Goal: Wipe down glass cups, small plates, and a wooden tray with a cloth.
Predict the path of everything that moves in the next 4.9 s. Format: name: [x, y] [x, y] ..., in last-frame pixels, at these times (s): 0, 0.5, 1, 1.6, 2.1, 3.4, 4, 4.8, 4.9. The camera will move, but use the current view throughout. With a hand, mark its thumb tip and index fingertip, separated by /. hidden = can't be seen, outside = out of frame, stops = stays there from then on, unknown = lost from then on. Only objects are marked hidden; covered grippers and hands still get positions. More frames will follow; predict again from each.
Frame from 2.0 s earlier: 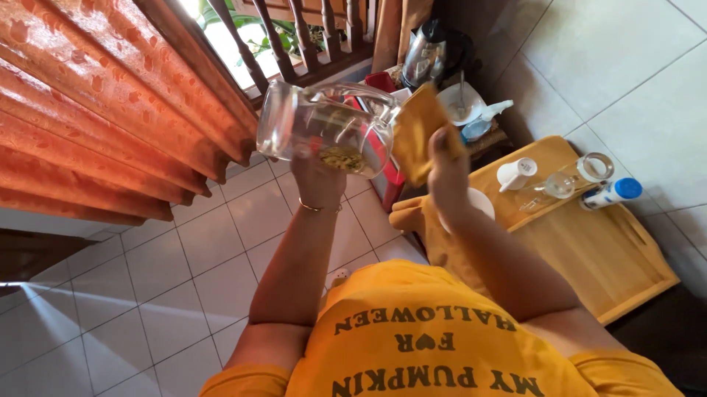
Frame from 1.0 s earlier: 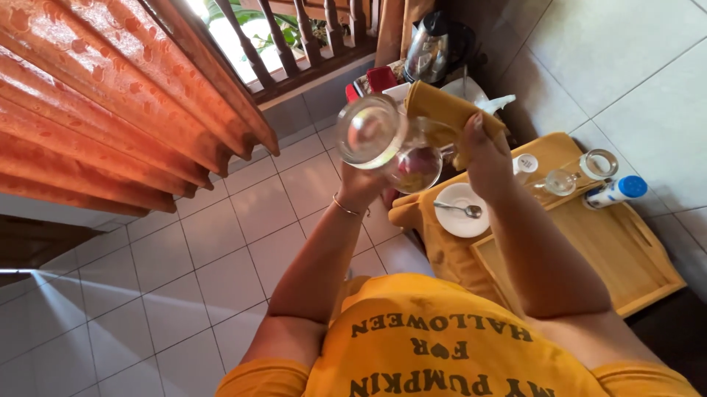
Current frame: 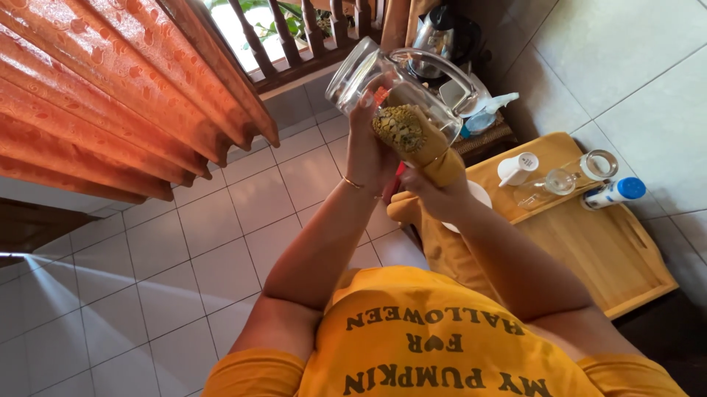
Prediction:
glass beer mug with emblem: [394, 101] [432, 87] [401, 97] [421, 123] [424, 118] [420, 131] [407, 133] [364, 128] [345, 121]
folded yellow cloth: [425, 149] [468, 127] [468, 139] [418, 145] [423, 131] [431, 151] [418, 150] [408, 122] [403, 139]
left hand: [367, 95]/[393, 84] [407, 98]/[403, 76] [352, 86]/[390, 75] [378, 114]/[422, 92] [403, 98]/[390, 62] [375, 148]/[412, 72] [367, 105]/[404, 64] [352, 124]/[357, 89] [329, 113]/[342, 74]
right hand: [403, 178]/[407, 125] [471, 123]/[464, 113] [463, 159]/[469, 148] [415, 206]/[396, 188] [408, 184]/[405, 153] [433, 209]/[415, 199] [424, 218]/[398, 195] [404, 164]/[389, 130] [400, 173]/[384, 140]

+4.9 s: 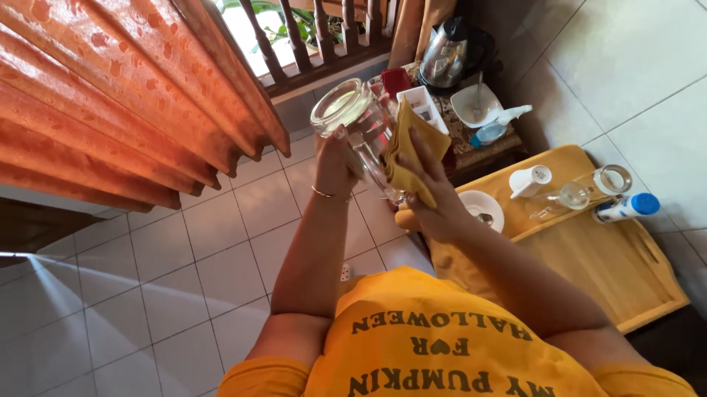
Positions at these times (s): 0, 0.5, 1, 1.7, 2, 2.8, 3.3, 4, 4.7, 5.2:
glass beer mug with emblem: [357, 132] [353, 124] [360, 111] [429, 163] [521, 164] [632, 268] outside outside [704, 308] [696, 251]
folded yellow cloth: [415, 152] [393, 143] [388, 132] [462, 115] [550, 170] [706, 298] outside outside outside outside
left hand: [342, 125]/[355, 85] [348, 127]/[349, 81] [343, 112]/[358, 52] [439, 116]/[438, 68] [507, 157]/[506, 123] [654, 212]/[619, 238] outside outside/[701, 313] [695, 322]/[678, 308] [702, 323]/outside
right hand: [412, 186]/[396, 153] [394, 174]/[392, 133] [383, 167]/[389, 119] [439, 146]/[452, 120] [508, 157]/[541, 144] [694, 291]/[680, 252] outside outside outside outside

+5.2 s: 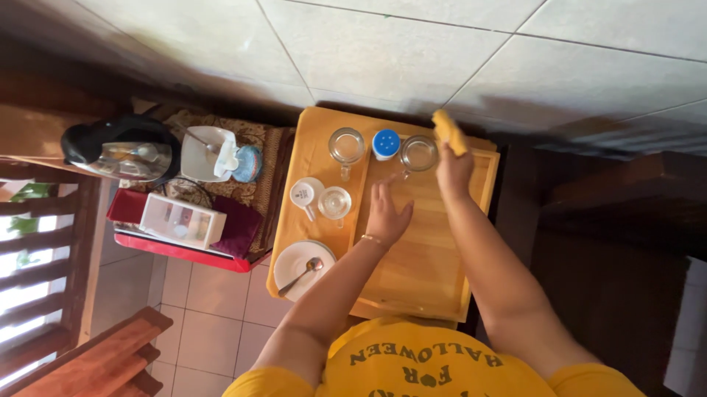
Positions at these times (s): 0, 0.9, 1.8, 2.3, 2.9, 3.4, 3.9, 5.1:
glass beer mug with emblem: [346, 148] [349, 153] [255, 177] [174, 280] outside outside outside outside
folded yellow cloth: [449, 131] [380, 129] [308, 142] [135, 309] outside outside outside outside
left hand: [410, 203]/[396, 175] [349, 172]/[348, 130] [262, 202]/[203, 168] [173, 300]/[109, 291] outside outside outside outside
right hand: [445, 138]/[447, 131] [383, 132]/[393, 113] [316, 143]/[317, 119] [158, 344]/[112, 304] outside outside outside outside

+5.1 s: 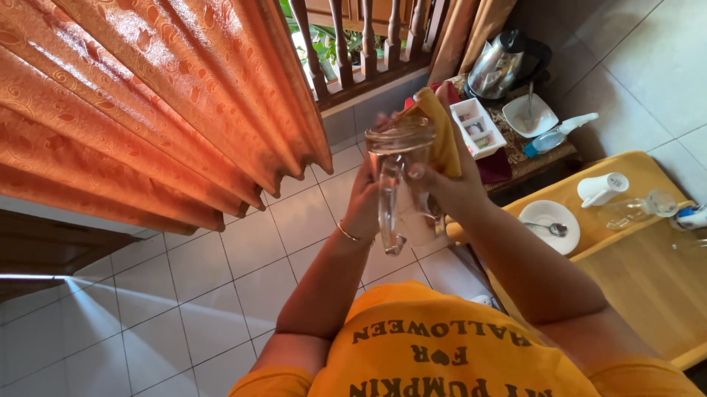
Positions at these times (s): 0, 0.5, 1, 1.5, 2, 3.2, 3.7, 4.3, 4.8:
glass beer mug with emblem: [403, 176] [442, 145] [416, 144] [431, 181] [432, 151] [374, 142] [385, 153] [409, 148] [407, 156]
folded yellow cloth: [439, 132] [478, 126] [433, 155] [467, 115] [459, 188] [436, 182] [441, 183] [471, 148] [455, 188]
left hand: [392, 179]/[387, 118] [430, 166]/[415, 122] [375, 145]/[390, 145] [382, 144]/[405, 144] [383, 139]/[404, 144] [370, 176]/[353, 131] [367, 191]/[369, 133] [424, 164]/[398, 125] [416, 174]/[403, 136]
right hand: [413, 169]/[425, 101] [442, 138]/[459, 102] [412, 196]/[389, 149] [455, 192]/[426, 131] [460, 251]/[438, 206] [427, 202]/[449, 149] [443, 189]/[439, 157] [456, 153]/[460, 133] [473, 159]/[455, 162]

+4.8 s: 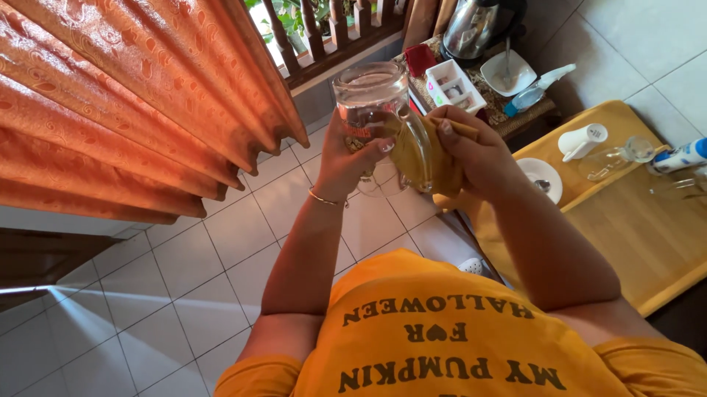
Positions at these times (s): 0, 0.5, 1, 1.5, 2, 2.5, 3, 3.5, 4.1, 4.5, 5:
glass beer mug with emblem: [378, 124] [369, 117] [357, 119] [353, 129] [368, 136] [398, 146] [439, 132] [434, 138] [448, 131] [383, 67] [386, 70]
folded yellow cloth: [429, 154] [407, 117] [422, 116] [428, 129] [408, 157] [441, 131] [481, 114] [481, 110] [495, 116] [454, 134] [414, 119]
left hand: [388, 142]/[373, 103] [379, 135]/[359, 107] [353, 131]/[344, 98] [328, 127]/[349, 105] [343, 137]/[367, 107] [376, 149]/[394, 127] [416, 125]/[407, 92] [405, 153]/[426, 99] [410, 114]/[409, 133] [332, 82]/[351, 106] [339, 88]/[359, 103]
right hand: [444, 122]/[427, 127] [406, 146]/[394, 106] [395, 160]/[397, 112] [475, 140]/[467, 74] [425, 208]/[410, 128] [471, 149]/[432, 83] [460, 123]/[466, 95] [465, 119]/[462, 91] [481, 130]/[464, 88] [505, 127]/[473, 108] [398, 146]/[406, 112]

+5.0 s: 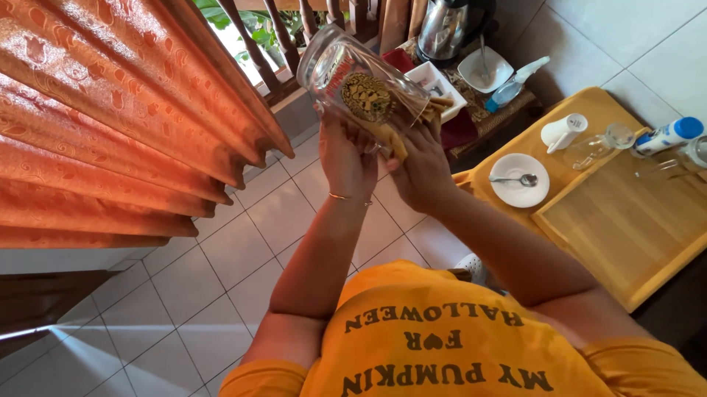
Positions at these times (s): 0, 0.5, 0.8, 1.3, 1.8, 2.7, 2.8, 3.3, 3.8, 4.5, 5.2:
glass beer mug with emblem: [365, 86] [347, 81] [371, 94] [408, 87] [397, 133] [424, 116] [421, 111] [398, 132] [354, 103] [459, 102] [699, 132]
folded yellow cloth: [398, 130] [384, 120] [387, 116] [410, 101] [402, 145] [423, 121] [415, 122] [412, 150] [510, 77] [503, 115] [701, 169]
left hand: [321, 108]/[342, 120] [308, 108]/[327, 111] [321, 111]/[345, 109] [333, 104]/[335, 79] [375, 144]/[388, 108] [377, 119]/[375, 74] [375, 115]/[384, 85] [375, 164]/[372, 67] [346, 106]/[314, 74] [494, 131]/[446, 67] [699, 177]/outside
right hand: [385, 158]/[389, 123] [388, 161]/[400, 125] [391, 176]/[391, 167] [410, 153]/[411, 169] [415, 222]/[414, 205] [418, 197]/[406, 141] [412, 188]/[406, 128] [457, 189]/[411, 168] [508, 124]/[502, 129] [484, 159]/[491, 130] [694, 195]/[681, 171]

